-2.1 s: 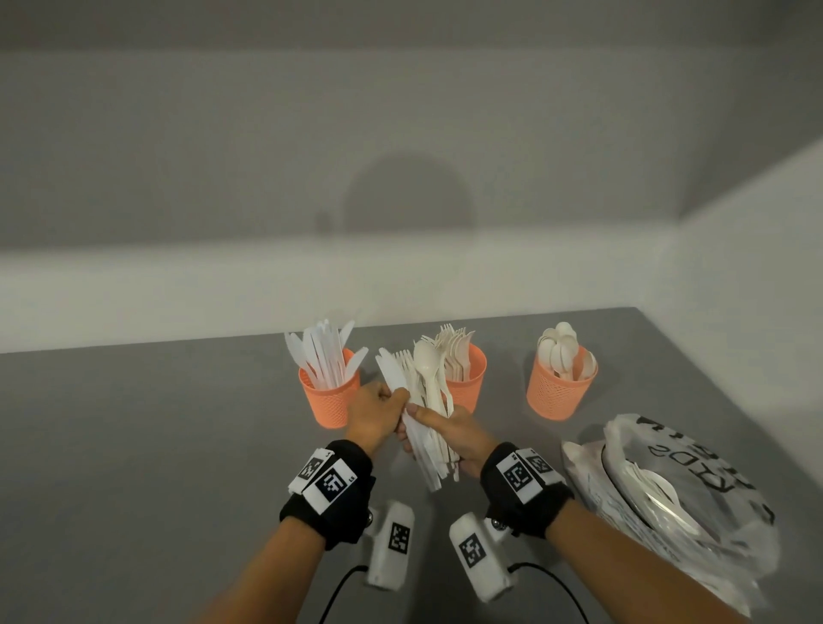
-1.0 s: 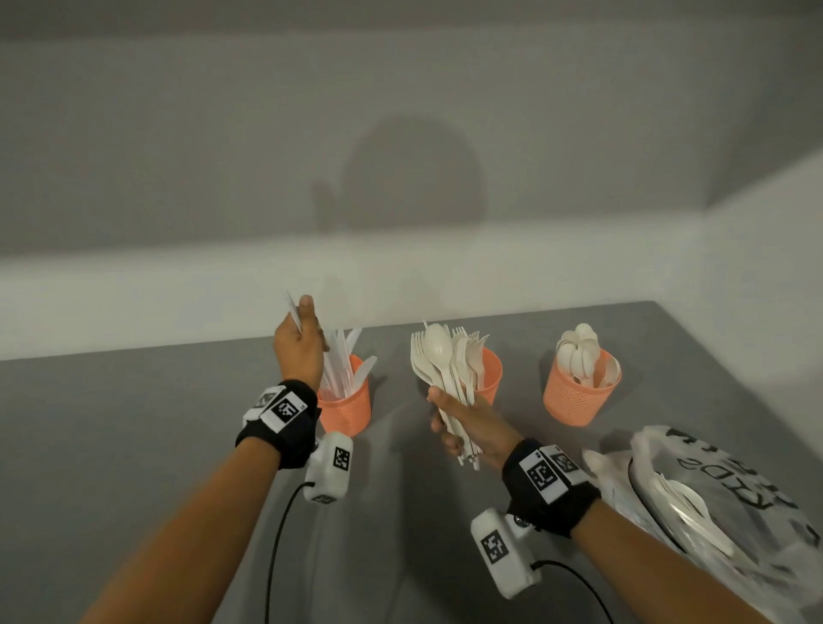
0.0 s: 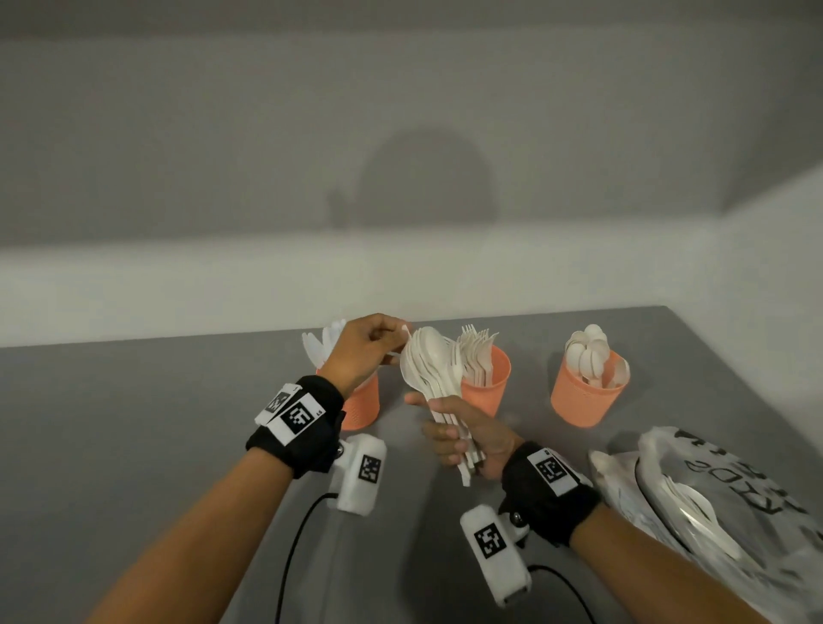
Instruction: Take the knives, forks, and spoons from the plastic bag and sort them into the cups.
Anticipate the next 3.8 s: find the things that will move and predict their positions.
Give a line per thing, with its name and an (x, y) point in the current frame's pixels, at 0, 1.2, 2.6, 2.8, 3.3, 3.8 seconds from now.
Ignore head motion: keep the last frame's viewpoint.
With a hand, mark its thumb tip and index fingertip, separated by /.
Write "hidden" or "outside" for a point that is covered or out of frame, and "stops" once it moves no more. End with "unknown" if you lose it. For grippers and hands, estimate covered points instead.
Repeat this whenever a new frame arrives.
bunch of white plastic cutlery: (444, 394) (462, 394) (550, 406) (551, 400) (525, 413) (586, 409)
bunch of white plastic forks: hidden hidden (472, 405) (493, 419) (488, 416) (488, 411)
left hand: (406, 329)/(413, 330) (328, 343)/(328, 337) (476, 353)/(483, 372) (538, 383)/(535, 387) (533, 386)/(527, 390) (507, 373)/(509, 389)
right hand: (423, 401)/(404, 397) (434, 399)/(421, 385) (529, 423)/(523, 419) (536, 414)/(527, 417) (505, 452)/(502, 420) (561, 395)/(556, 412)

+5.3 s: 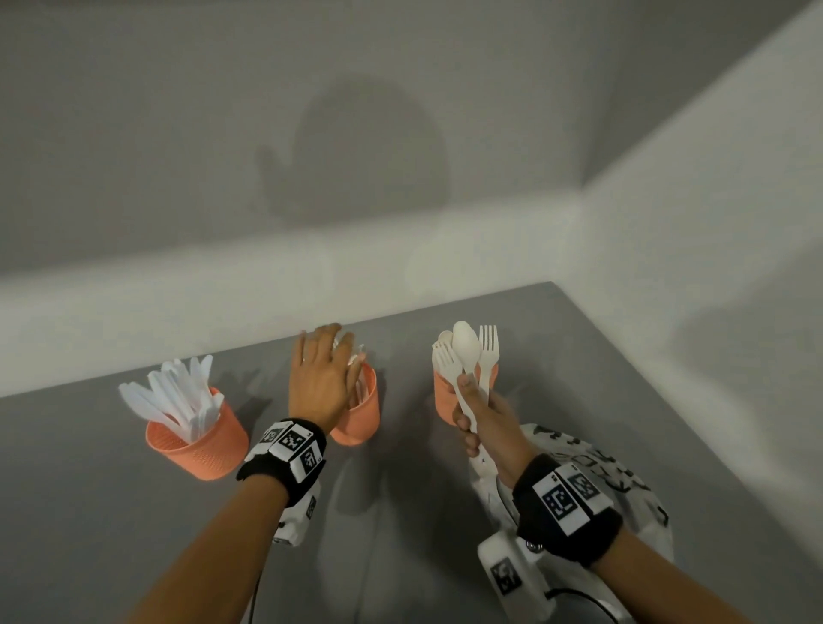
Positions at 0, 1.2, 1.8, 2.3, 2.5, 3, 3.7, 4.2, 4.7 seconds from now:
bunch of white plastic cutlery: (472, 383) (443, 393) (436, 399) (460, 397) (443, 388) (449, 403) (518, 300) (489, 339) (468, 340)
white plastic fork: hidden (428, 409) (388, 387) (395, 412) (413, 437) (407, 416) (321, 339) (343, 367) hidden
left hand: (363, 354)/(350, 350) (429, 372)/(435, 395) (420, 371)/(417, 357) (423, 357)/(421, 380) (437, 378)/(436, 406) (407, 386)/(419, 397) (304, 307)/(323, 314) (346, 360)/(338, 336) (354, 350)/(340, 342)
right hand: (461, 371)/(447, 388) (431, 377)/(419, 416) (425, 410)/(421, 412) (466, 389)/(448, 400) (451, 395)/(436, 404) (449, 404)/(433, 418) (512, 321)/(508, 305) (479, 341)/(484, 323) (458, 325)/(464, 323)

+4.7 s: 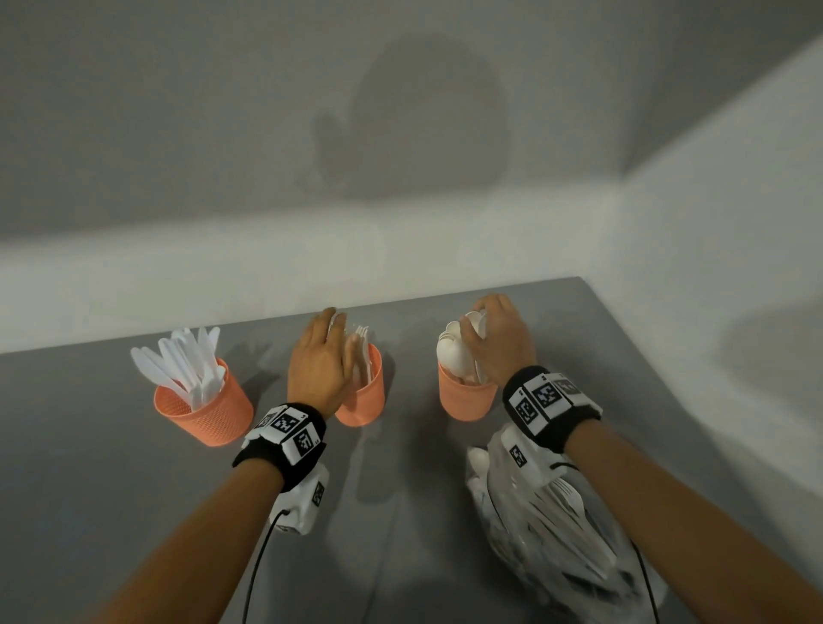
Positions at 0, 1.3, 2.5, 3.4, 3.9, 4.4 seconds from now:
bunch of white plastic cutlery: hidden hidden (516, 469) (538, 477) (555, 480) (551, 475)
clear plastic bag with black lettering: (559, 534) (559, 534) (557, 550) (561, 566) (561, 578) (564, 580)
left hand: (355, 335)/(345, 325) (503, 408)/(512, 385) (481, 485)/(515, 444) (490, 464)/(498, 430) (500, 468)/(527, 446) (502, 472)/(530, 424)
right hand: (467, 318)/(474, 316) (541, 492)/(563, 513) (505, 496)/(528, 463) (522, 516)/(522, 486) (538, 518)/(538, 489) (534, 511)/(532, 493)

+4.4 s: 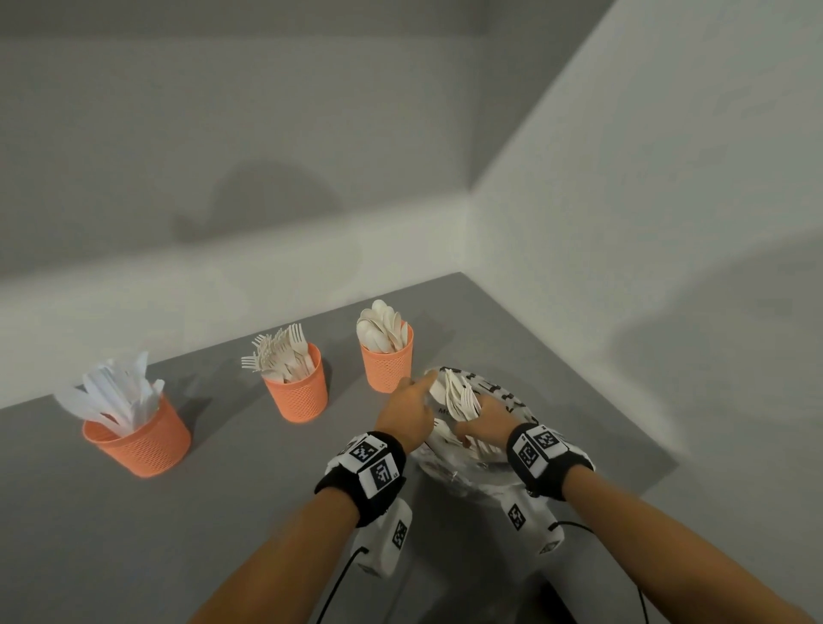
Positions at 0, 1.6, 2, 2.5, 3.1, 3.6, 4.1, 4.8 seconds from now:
bunch of white plastic cutlery: (460, 401) (213, 402) (217, 431) (260, 414) (274, 416) (228, 440) (260, 406) (248, 413)
white plastic knife: hidden hidden hidden (248, 404) (145, 402) (199, 453) (183, 429) (158, 400)
left hand: (423, 401)/(436, 364) (254, 395)/(245, 391) (229, 391)/(237, 400) (204, 386)/(204, 394) (125, 366)/(128, 375) (243, 408)/(235, 412) (199, 370)/(206, 382) (171, 356)/(181, 358)
right hand: (454, 431)/(451, 420) (211, 422)/(215, 397) (184, 455)/(184, 450) (226, 430)/(234, 422) (242, 413)/(247, 415) (194, 463)/(203, 475) (243, 391)/(238, 424) (222, 415)/(216, 429)

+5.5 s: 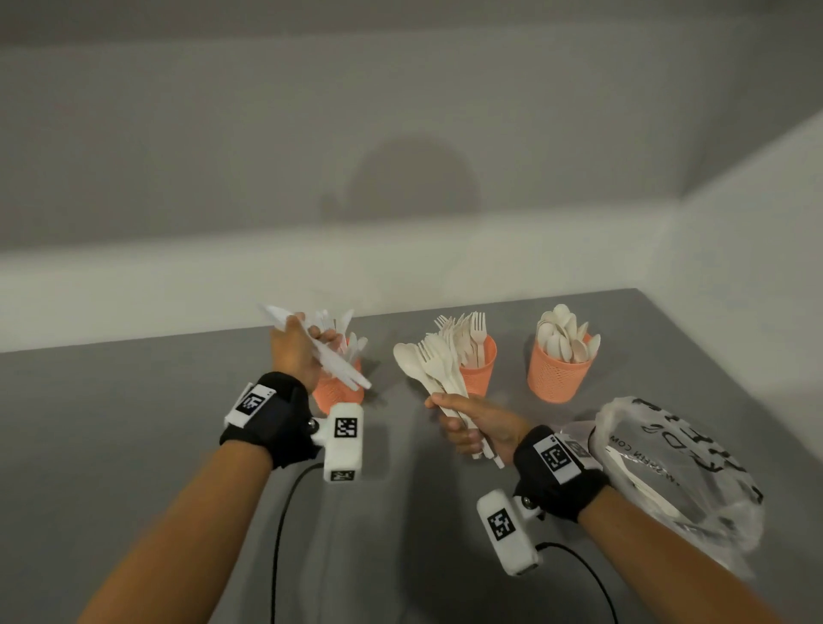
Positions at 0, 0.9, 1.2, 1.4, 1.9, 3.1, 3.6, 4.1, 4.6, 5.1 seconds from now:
bunch of white plastic cutlery: (449, 396) (443, 371) (446, 373) (450, 375) (483, 379) (497, 389) (500, 394) (507, 391) (513, 391) (528, 378)
bunch of white plastic forks: hidden hidden hidden hidden (421, 375) (441, 397) (448, 383) (453, 386) (474, 363) (478, 370)
left hand: (302, 320)/(307, 318) (326, 319)/(326, 331) (333, 302)/(330, 296) (393, 309)/(395, 314) (421, 342)/(433, 344) (471, 358)/(472, 373) (475, 356)/(471, 349) (462, 364)/(473, 371) (510, 362)/(504, 347) (500, 344)/(505, 358)
right hand: (429, 395)/(427, 404) (431, 352)/(420, 369) (445, 346)/(423, 370) (445, 347)/(426, 367) (467, 368)/(466, 376) (473, 387)/(471, 394) (483, 376)/(478, 396) (489, 383)/(476, 391) (498, 375)/(489, 364) (506, 369)/(500, 373)

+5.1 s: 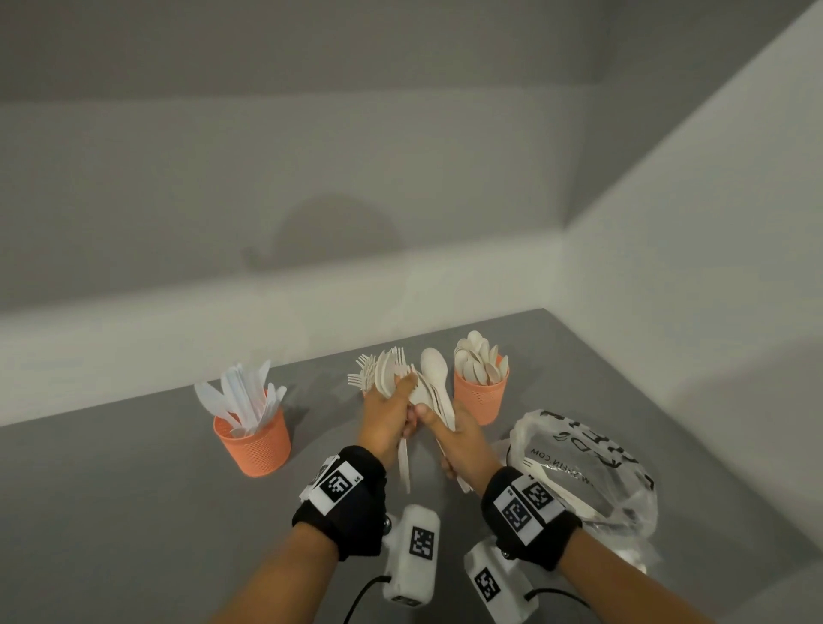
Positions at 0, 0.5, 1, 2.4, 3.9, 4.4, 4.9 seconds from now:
bunch of white plastic cutlery: (441, 407) (473, 389) (498, 357) (507, 330) hidden hidden hidden
bunch of white plastic forks: (395, 405) (412, 388) (446, 358) (387, 339) hidden hidden hidden
clear plastic bag with black lettering: (583, 479) (583, 479) (583, 479) (583, 479) (583, 479) (595, 493) (584, 493)
left hand: (413, 378)/(419, 390) (410, 356)/(419, 365) (462, 350)/(465, 358) (386, 324)/(395, 327) (510, 366)/(506, 357) (528, 470)/(529, 441) (524, 486)/(524, 441)
right hand: (418, 401)/(416, 405) (474, 375)/(458, 392) (502, 366)/(481, 355) (498, 330)/(504, 319) (522, 345)/(524, 355) (542, 497)/(536, 463) (528, 506)/(529, 459)

